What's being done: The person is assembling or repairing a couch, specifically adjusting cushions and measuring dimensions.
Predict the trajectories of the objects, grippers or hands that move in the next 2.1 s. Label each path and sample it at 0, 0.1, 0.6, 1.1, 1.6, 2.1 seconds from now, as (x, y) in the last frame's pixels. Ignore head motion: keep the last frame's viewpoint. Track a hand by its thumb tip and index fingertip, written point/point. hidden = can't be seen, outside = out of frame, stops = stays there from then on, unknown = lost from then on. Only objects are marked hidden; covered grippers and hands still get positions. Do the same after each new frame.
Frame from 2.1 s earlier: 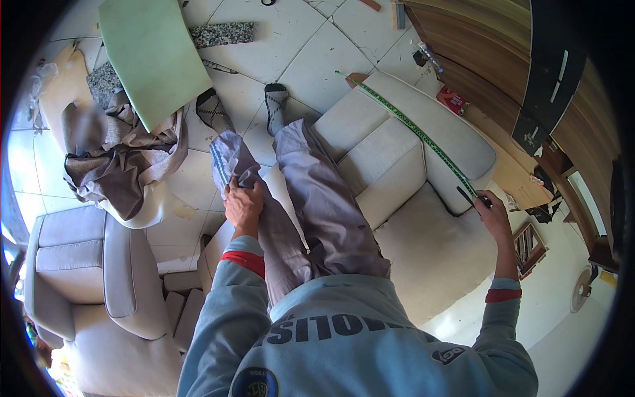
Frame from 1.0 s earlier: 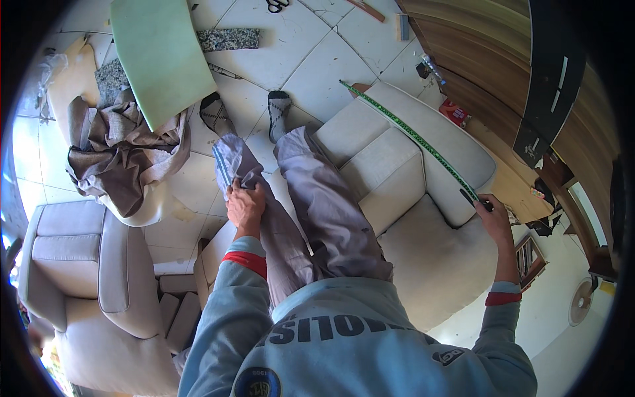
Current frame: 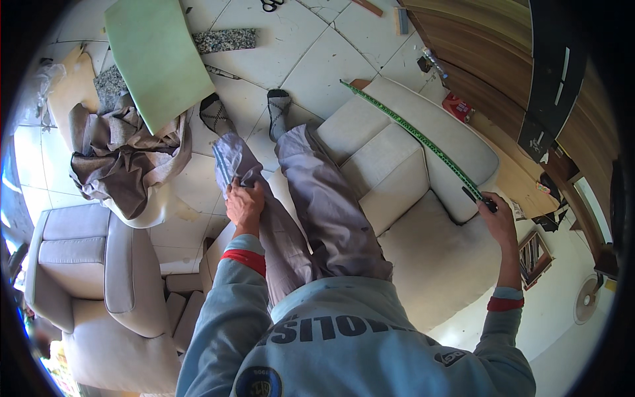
black tape measure with green tape: (489, 204) (490, 206) (498, 221) (496, 221) (504, 219) (507, 220)
right hand: (480, 202)/(484, 195) (482, 205)/(486, 197) (490, 220)/(492, 214) (488, 221)/(491, 212) (495, 219)/(497, 211) (497, 217)/(499, 209)

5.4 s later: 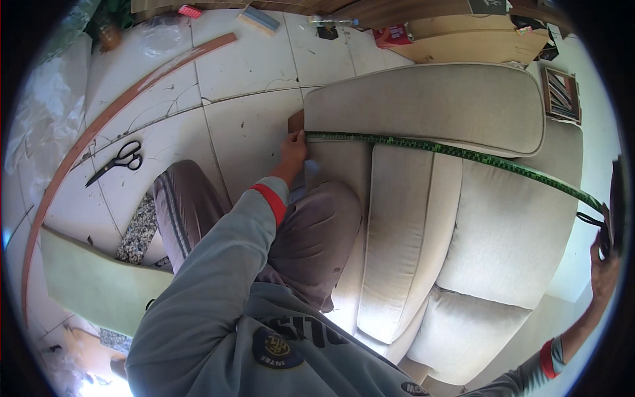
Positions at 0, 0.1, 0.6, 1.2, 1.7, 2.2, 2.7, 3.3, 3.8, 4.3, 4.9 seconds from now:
black tape measure with green tape: (604, 238) (598, 232) (595, 218) (598, 222) (601, 219) (592, 228) (575, 216) (580, 215) (581, 217) (581, 219) (575, 213)
left hand: (303, 130)/(303, 132) (304, 130)/(303, 132) (303, 142)/(302, 144) (306, 146)/(305, 148) (304, 143)/(306, 147) (305, 143)/(307, 148) (306, 140)/(306, 145) (309, 142)/(309, 148) (307, 142)/(306, 149) (317, 144)/(312, 150) (302, 143)/(306, 149)
right hand: (600, 239)/(606, 212) (598, 228)/(601, 203) (594, 213)/(598, 193) (597, 217)/(601, 194) (600, 211)/(605, 191) (592, 220)/(595, 197) (573, 213)/(573, 188) (577, 211)/(578, 187) unknown

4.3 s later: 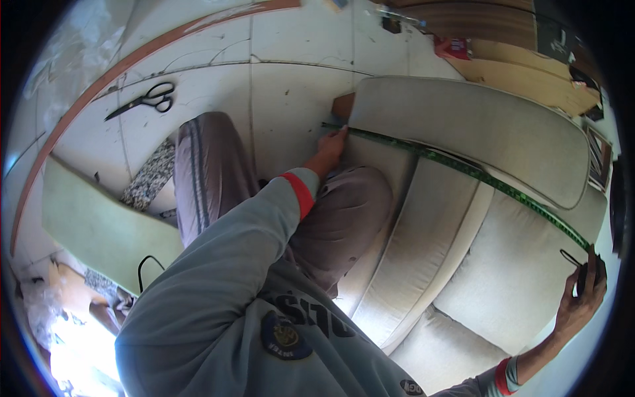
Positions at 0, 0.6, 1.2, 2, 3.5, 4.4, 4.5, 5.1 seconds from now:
black tape measure with green tape: (587, 276) (584, 268) (580, 260) (584, 264) (582, 266) (566, 271) (561, 268) (509, 264)
left hand: (346, 126)/(339, 131) (330, 122)/(333, 128) (329, 121)/(331, 128) (330, 122)/(332, 129) (335, 123)/(334, 131) (318, 118)/(320, 129) (308, 113)/(313, 123) (300, 110)/(290, 95)

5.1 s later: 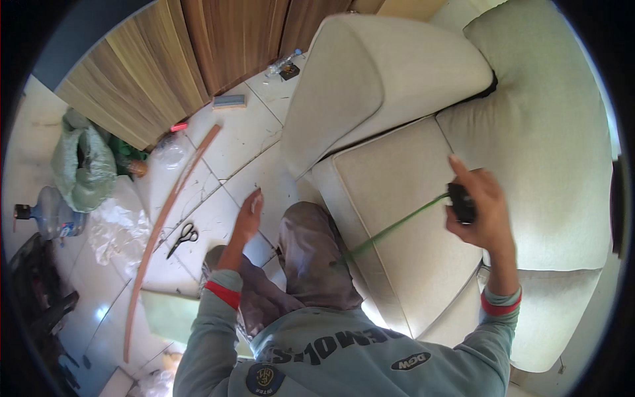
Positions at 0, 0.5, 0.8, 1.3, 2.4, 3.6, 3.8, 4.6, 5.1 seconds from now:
black tape measure with green tape: (461, 203) (355, 283) (272, 361) (352, 317) (410, 326) (411, 326) (413, 326) (420, 315) (412, 315)
left hand: (255, 199)/(253, 190) (259, 295)/(281, 283) (239, 347)/(269, 331) (338, 314)/(337, 302) (403, 324)/(407, 334) (404, 326)/(409, 336) (407, 326)/(410, 336) (415, 312)/(419, 323) (405, 313)/(410, 325)
right hand: (454, 208)/(453, 157) (349, 307)/(329, 263) (342, 148)/(316, 109) (346, 78)/(324, 62) (263, 87)/(250, 70) (251, 91)/(249, 76) (256, 98)/(255, 83) (301, 67)/(300, 61) (288, 86)/(286, 75)

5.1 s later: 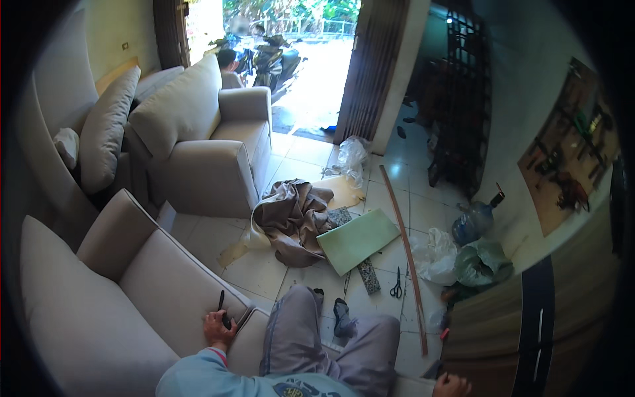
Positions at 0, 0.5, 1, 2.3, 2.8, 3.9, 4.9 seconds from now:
black tape measure with green tape: (226, 321) (239, 314) (240, 316) (231, 317) (241, 304) (189, 316) (155, 188)
left hand: (232, 320)/(224, 312) (246, 314)/(236, 305) (245, 315)/(236, 306) (242, 319)/(236, 317) (254, 311)/(244, 301) (211, 319)/(182, 300) (160, 193)/(162, 179)
right hand: (447, 372)/(449, 376) (443, 348)/(447, 351) (443, 353)/(446, 358) (451, 366)/(453, 369) (452, 346)/(461, 354) (426, 385)/(428, 387) (308, 339)/(313, 341)

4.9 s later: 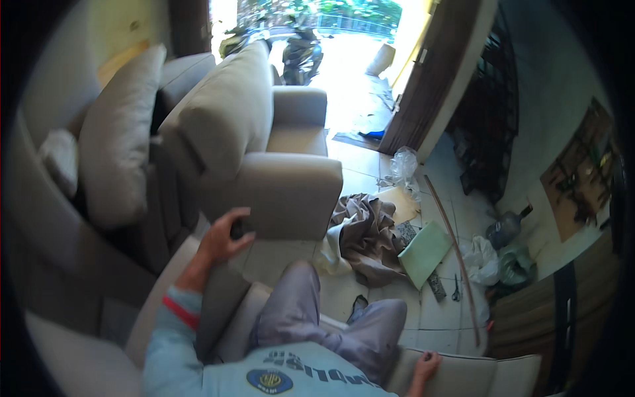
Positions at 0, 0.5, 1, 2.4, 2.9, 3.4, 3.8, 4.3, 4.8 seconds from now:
black tape measure with green tape: (238, 229) (212, 251) (197, 249) (196, 251) (211, 228) (209, 221) (210, 225) (207, 221) hidden
left hand: (252, 238)/(247, 214) (225, 255)/(218, 231) (210, 250)/(206, 228) (211, 255)/(206, 230) (224, 230)/(221, 211) (223, 222)/(220, 204) (220, 226)/(213, 208) stops
right hand: (422, 354)/(427, 354) (396, 355)/(409, 345) (439, 337)/(452, 334) unknown

